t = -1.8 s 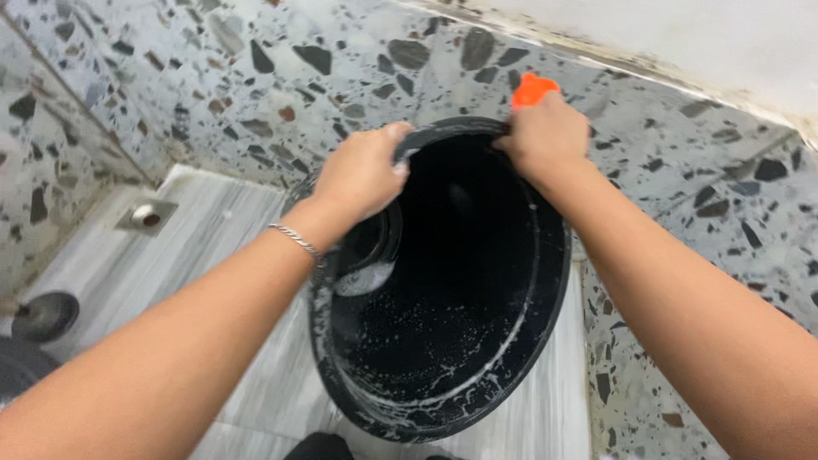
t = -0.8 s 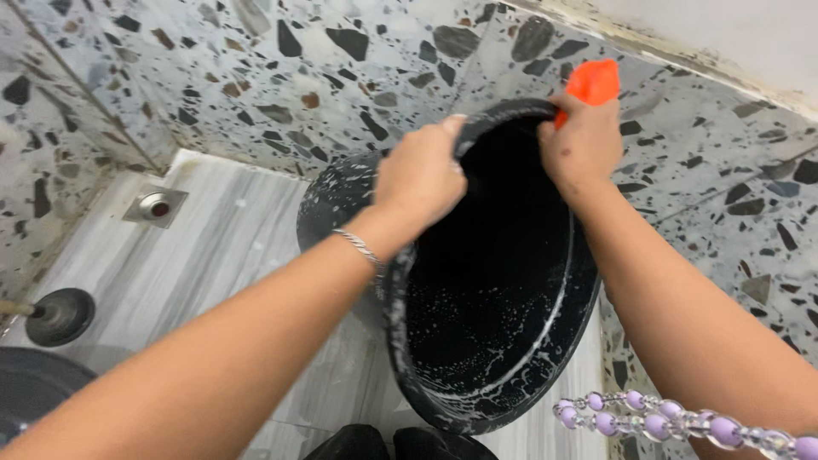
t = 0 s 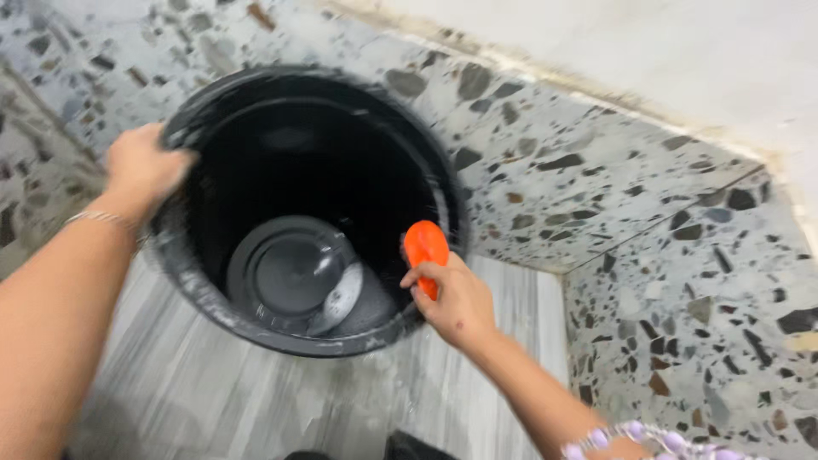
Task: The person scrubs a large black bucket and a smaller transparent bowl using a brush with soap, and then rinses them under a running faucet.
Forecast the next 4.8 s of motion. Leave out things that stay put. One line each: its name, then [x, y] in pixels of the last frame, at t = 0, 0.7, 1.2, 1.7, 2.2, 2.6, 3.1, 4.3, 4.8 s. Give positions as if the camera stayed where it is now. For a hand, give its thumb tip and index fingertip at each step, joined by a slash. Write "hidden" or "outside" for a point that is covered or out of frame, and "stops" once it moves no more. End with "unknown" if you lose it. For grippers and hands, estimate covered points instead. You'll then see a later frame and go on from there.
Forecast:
large black bucket: [311, 213] [294, 209] [289, 225] [312, 233] [381, 253] [400, 250] [393, 257] [449, 253] [525, 288]
orange scrub brush: [426, 256] [418, 173] [283, 304] [398, 305] [484, 311] [486, 183] [480, 175] [737, 384] [747, 393]
left hand: [192, 155]/[182, 135] [154, 219]/[141, 205] [126, 214]/[129, 217] [135, 227]/[133, 223] [220, 224]/[223, 224] [254, 210]/[243, 203] [248, 214]/[233, 207] [325, 231]/[309, 190] [411, 243]/[395, 196]
right hand: [416, 292]/[409, 280] [414, 202]/[408, 169] [268, 321]/[267, 307] [375, 329]/[379, 322] [459, 331]/[452, 327] [489, 202]/[485, 188] [486, 200]/[473, 178] [790, 384]/[799, 370] [806, 403]/[812, 384]

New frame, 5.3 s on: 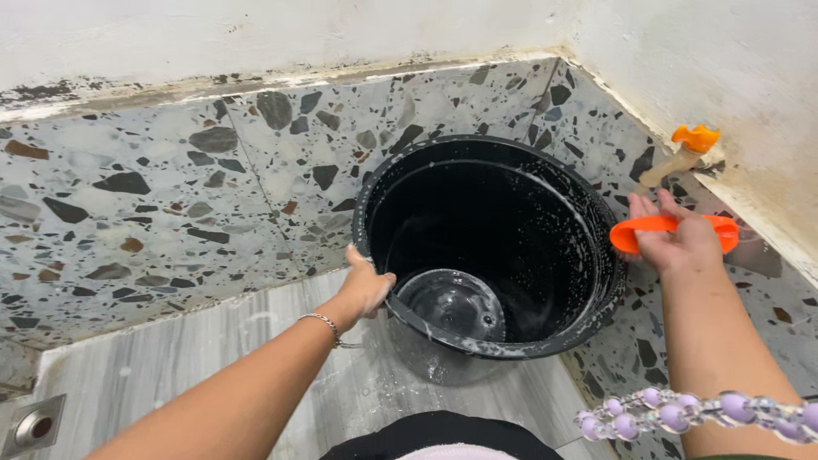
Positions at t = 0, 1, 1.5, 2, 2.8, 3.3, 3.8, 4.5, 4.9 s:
large black bucket: [488, 253] [495, 254] [495, 256] [498, 253] [481, 279] [362, 298] [294, 317] [287, 311] [283, 307]
orange scrub brush: [672, 234] [644, 232] [645, 237] [638, 224] [437, 335] [393, 354] [350, 370] [337, 375] [336, 380]
left hand: [392, 275]/[343, 245] [386, 267]/[356, 244] [388, 266]/[358, 241] [387, 267]/[357, 243] [337, 290]/[305, 262] [220, 337]/[185, 316] [133, 356]/[108, 347] [135, 349]/[102, 347] [141, 342]/[101, 343]
right hand: [669, 205]/[663, 189] [662, 220]/[671, 199] [666, 218]/[668, 204] [661, 209]/[666, 201] [428, 331]/[428, 310] [380, 351]/[377, 333] [337, 370]/[335, 369] [330, 379]/[333, 380] [327, 382]/[334, 386]

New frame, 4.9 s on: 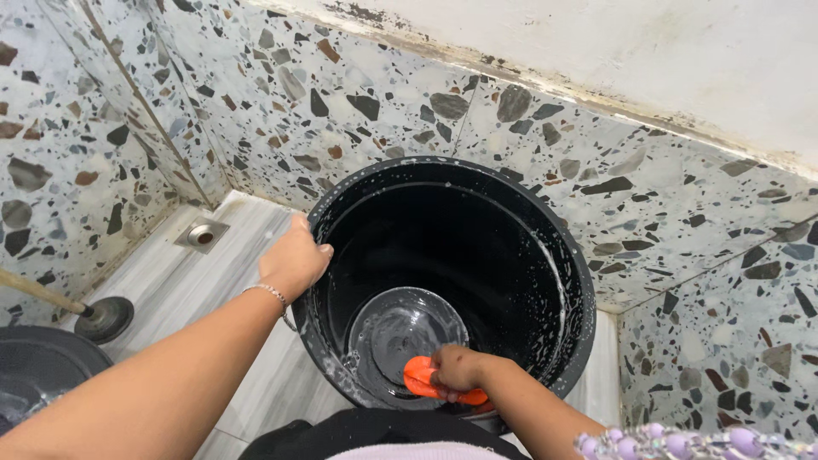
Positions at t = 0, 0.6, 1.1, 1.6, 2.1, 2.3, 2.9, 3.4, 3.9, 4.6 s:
large black bucket: [444, 291] [450, 296] [465, 294] [475, 314] [477, 303] [479, 306] [481, 314] [497, 313] [501, 312] [433, 269]
orange scrub brush: [442, 381] [443, 380] [351, 314] [446, 411] [400, 394] [356, 274] [363, 292] [369, 280] [425, 398] [490, 319]
left hand: [329, 250]/[302, 231] [316, 255]/[302, 234] [301, 238]/[319, 223] [324, 247]/[321, 234] [315, 237]/[322, 229] [316, 235]/[328, 226] [340, 241]/[328, 235] [342, 224]/[346, 232] [367, 246]/[342, 219] [344, 159]/[351, 133]
right hand: [436, 377]/[437, 383] [438, 382]/[433, 376] [342, 291]/[350, 298] [430, 399]/[414, 384] [373, 365]/[369, 363] [357, 252]/[357, 270] [358, 268]/[371, 267] [370, 247]/[389, 245] [382, 374]/[396, 348] [480, 320]/[471, 313]

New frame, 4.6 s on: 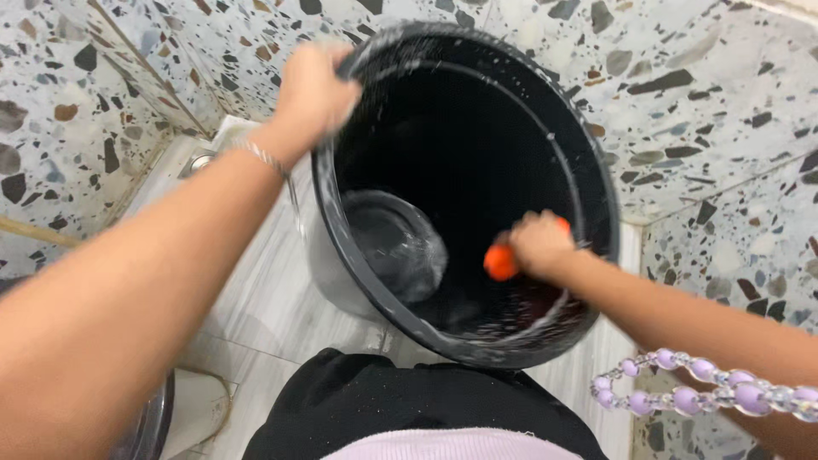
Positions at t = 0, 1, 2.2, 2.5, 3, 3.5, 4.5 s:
large black bucket: [458, 198] [489, 200] [501, 217] [488, 214] [488, 217] [509, 207] [509, 210]
orange scrub brush: [521, 250] [530, 291] [567, 248] [524, 296] [468, 326] [461, 311] [521, 271]
left hand: [352, 84]/[357, 54] [521, 55]/[520, 36] [518, 74]/[526, 42] [495, 157]/[520, 60] [482, 189]/[494, 99] [492, 163]/[524, 84] [444, 113]/[497, 47]
right hand: [511, 252]/[501, 246] [529, 303]/[536, 285] [572, 261]/[571, 229] [538, 302]/[528, 276] [440, 279]/[440, 262] [426, 275]/[433, 249] [527, 264]/[501, 239]

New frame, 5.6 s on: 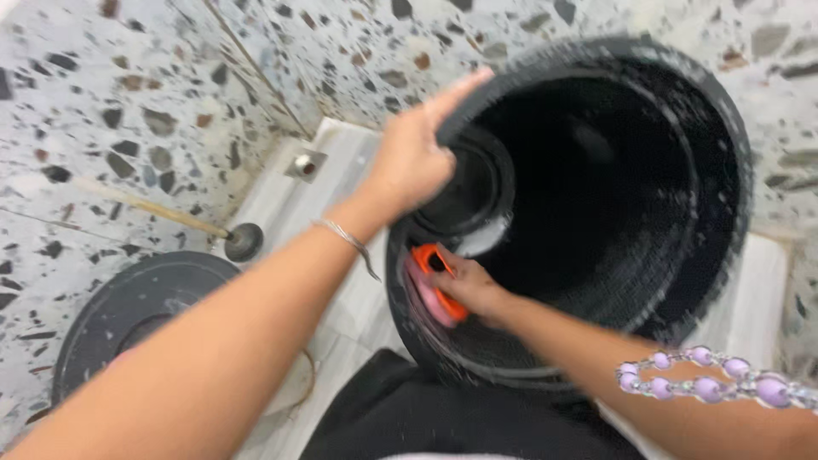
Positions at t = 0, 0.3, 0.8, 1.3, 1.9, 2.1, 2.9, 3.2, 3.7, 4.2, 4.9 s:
large black bucket: [566, 212] [559, 225] [555, 200] [575, 200] [560, 216] [562, 217] [570, 209] [564, 211] [573, 217] [572, 211] [590, 229]
orange scrub brush: [436, 284] [559, 253] [568, 217] [490, 288] [546, 258] [457, 283] [424, 212] [424, 212] [451, 173] [615, 276] [488, 312]
left hand: [436, 145]/[491, 60] [432, 166]/[448, 89] [405, 186]/[400, 159] [411, 230]/[418, 173] [388, 259]/[392, 198] [393, 257]/[397, 206] [373, 182]/[388, 184] [371, 177]/[396, 177] [397, 177]/[411, 174] [444, 191]/[438, 157] [441, 225]/[464, 150]
right hand: [428, 279]/[442, 251] [554, 273]/[550, 223] [576, 253]/[552, 213] [484, 302]/[489, 263] [531, 289]/[527, 245] [446, 280]/[471, 260] [412, 224]/[446, 188] [405, 246]/[424, 209] [422, 206]/[431, 187] [586, 298]/[610, 251] [477, 316]/[496, 283]

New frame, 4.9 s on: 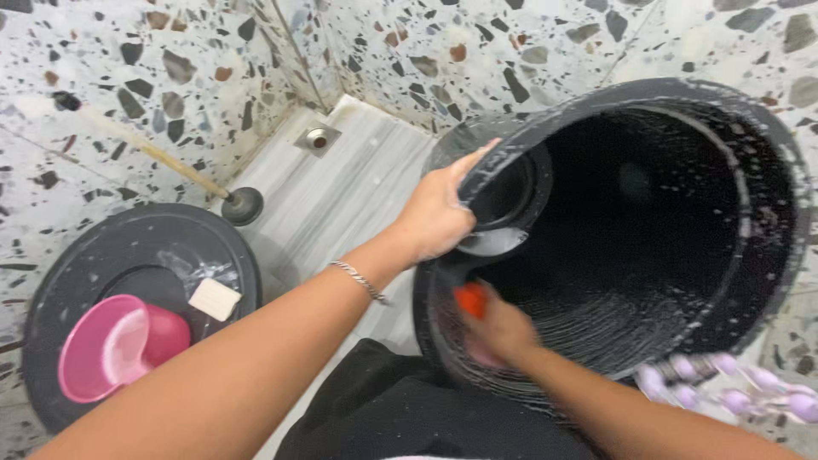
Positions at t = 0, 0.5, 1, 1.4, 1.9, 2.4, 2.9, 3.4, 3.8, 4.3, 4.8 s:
large black bucket: [606, 245] [602, 249] [589, 237] [586, 233] [571, 226] [572, 237] [591, 234] [641, 213] [655, 209] [653, 210] [663, 222]
orange scrub brush: [474, 310] [539, 315] [444, 264] [593, 227] [512, 282] [447, 233] [562, 285] [480, 246] [601, 272] [633, 277] [560, 320]
left hand: [453, 218]/[490, 144] [460, 221]/[493, 143] [451, 210]/[483, 133] [458, 204]/[494, 126] [443, 205]/[479, 122] [438, 209]/[468, 142] [453, 218]/[464, 145] [515, 143]/[511, 90] [575, 98]/[587, 38] [589, 93]/[602, 35] [636, 123]/[651, 64]
right hand: [464, 313]/[486, 282] [539, 323]/[546, 283] [456, 231]/[467, 211] [574, 242]/[590, 231] [503, 301]/[488, 260] [434, 204]/[425, 206] [537, 310]/[544, 277] [483, 214]/[481, 207] [592, 296]/[586, 281] [624, 306]/[622, 292] [540, 305]/[536, 290]

